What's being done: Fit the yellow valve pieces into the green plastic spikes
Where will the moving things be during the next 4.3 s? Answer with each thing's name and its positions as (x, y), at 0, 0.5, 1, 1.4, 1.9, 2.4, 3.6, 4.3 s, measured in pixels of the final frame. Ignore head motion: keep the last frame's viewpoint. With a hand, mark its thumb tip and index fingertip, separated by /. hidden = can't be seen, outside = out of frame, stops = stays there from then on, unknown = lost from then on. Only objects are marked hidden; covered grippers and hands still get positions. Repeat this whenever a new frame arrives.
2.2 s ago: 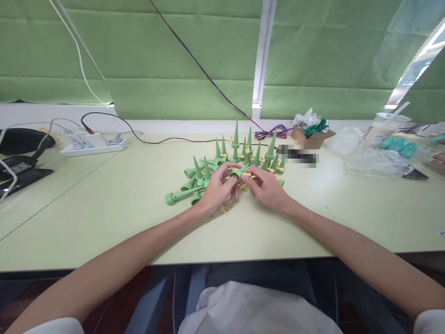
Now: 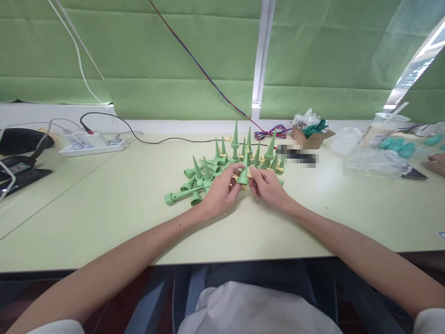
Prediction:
green plastic spike: (244, 175) (246, 168) (237, 173) (238, 176) (242, 181) (246, 189) (246, 177) (238, 177)
left hand: (238, 184)/(245, 169) (241, 168)/(240, 168) (239, 165)/(236, 170) (242, 169)/(237, 170) (243, 174)/(241, 171) (250, 183)/(246, 174) (241, 175)/(241, 165) (241, 177)/(241, 173)
right hand: (250, 167)/(253, 188) (254, 165)/(254, 181) (245, 175)/(247, 184) (245, 176)/(246, 185) (246, 174)/(251, 189) (247, 172)/(254, 190) (252, 165)/(256, 184) (246, 171)/(249, 184)

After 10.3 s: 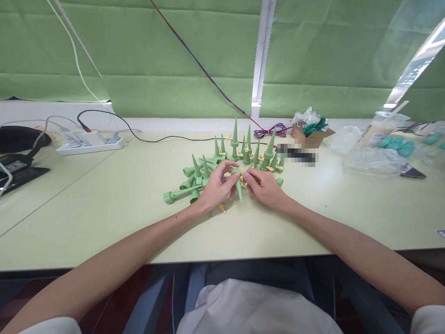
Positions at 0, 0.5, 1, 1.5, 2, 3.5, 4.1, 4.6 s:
green plastic spike: (238, 184) (239, 184) (242, 187) (245, 190) (244, 187) (237, 175) (238, 178) (243, 179)
left hand: (243, 172)/(240, 168) (243, 173)/(241, 169) (245, 178)/(244, 170) (248, 184)/(247, 170) (246, 177)/(244, 170) (237, 180)/(243, 172) (237, 184)/(244, 172) (238, 187)/(247, 172)
right hand: (243, 173)/(252, 187) (244, 172)/(252, 187) (245, 170)/(254, 188) (246, 170)/(258, 195) (246, 167)/(254, 189) (244, 173)/(245, 185) (245, 173)/(247, 188) (247, 167)/(254, 190)

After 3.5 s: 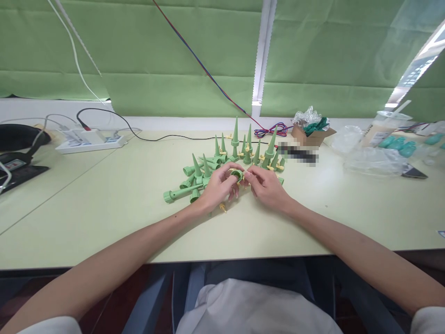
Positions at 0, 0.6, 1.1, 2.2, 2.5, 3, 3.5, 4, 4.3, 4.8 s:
green plastic spike: (237, 174) (239, 177) (243, 179) (245, 173) (245, 175) (246, 176) (244, 177) stops
left hand: (237, 180)/(244, 172) (238, 184)/(244, 171) (238, 186)/(248, 172) (247, 173)/(245, 183) (249, 177)/(245, 184) (250, 181)/(241, 190) (251, 183)/(242, 192) (251, 182)/(247, 187) (250, 183)/(242, 188) (247, 184)/(238, 191)
right hand: (245, 173)/(245, 184) (245, 172)/(248, 188) (248, 167)/(254, 190) (249, 163)/(255, 186) (249, 165)/(259, 187) (249, 168)/(262, 187) (249, 170)/(262, 186) (249, 172)/(260, 186) (248, 175)/(259, 187) (248, 171)/(260, 186)

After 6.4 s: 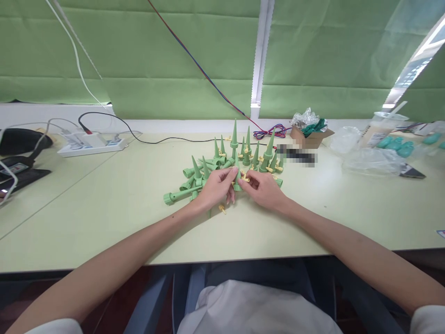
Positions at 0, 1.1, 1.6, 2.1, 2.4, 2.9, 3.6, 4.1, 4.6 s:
green plastic spike: (237, 180) (241, 179) (242, 179) (242, 179) (242, 178) (241, 178) (235, 183) (235, 196) (235, 194)
yellow valve piece: (245, 178) (245, 187) (244, 189) (244, 187) (244, 186) (243, 185) (245, 174) (240, 180) hidden
left hand: (242, 169)/(238, 184) (247, 175)/(241, 190) (248, 176)/(244, 192) (248, 175)/(244, 191) (247, 175)/(244, 190) (246, 173)/(241, 188) (238, 174)/(235, 166) (235, 184)/(239, 186) (238, 178)/(236, 189)
right hand: (239, 180)/(253, 187) (242, 190)/(252, 193) (243, 192)/(252, 194) (243, 191)/(254, 193) (243, 191)/(254, 193) (240, 190)/(254, 193) (246, 174)/(256, 188) (241, 183)/(251, 194) (230, 212)/(232, 215)

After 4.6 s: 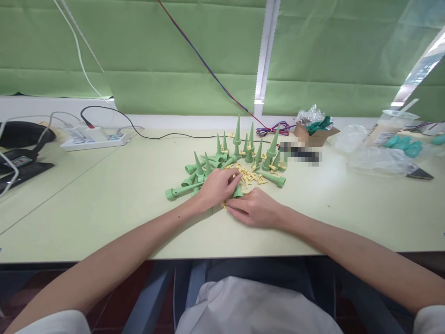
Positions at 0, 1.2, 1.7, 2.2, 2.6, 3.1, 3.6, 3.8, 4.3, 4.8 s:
green plastic spike: (238, 191) (238, 191) (238, 191) (238, 191) (238, 191) (238, 191) (238, 191) (238, 189) (239, 185) (239, 180)
yellow valve piece: (225, 205) (223, 213) (242, 177) (246, 173) (245, 173) (246, 172) (253, 164) stops
left hand: (241, 175)/(238, 186) (242, 171)/(233, 184) (238, 169)/(240, 168) (249, 183)/(248, 178) (247, 178)/(248, 179) (244, 176)/(245, 185) (248, 184)/(241, 193) (249, 187)/(240, 196) (246, 184)/(244, 187) (240, 172)/(244, 170)
right hand: (231, 209)/(234, 212) (225, 214)/(233, 215) (244, 179)/(245, 181) (248, 171)/(252, 176) (247, 170)/(254, 179) (246, 170)/(253, 180) (253, 166)/(257, 172) stops

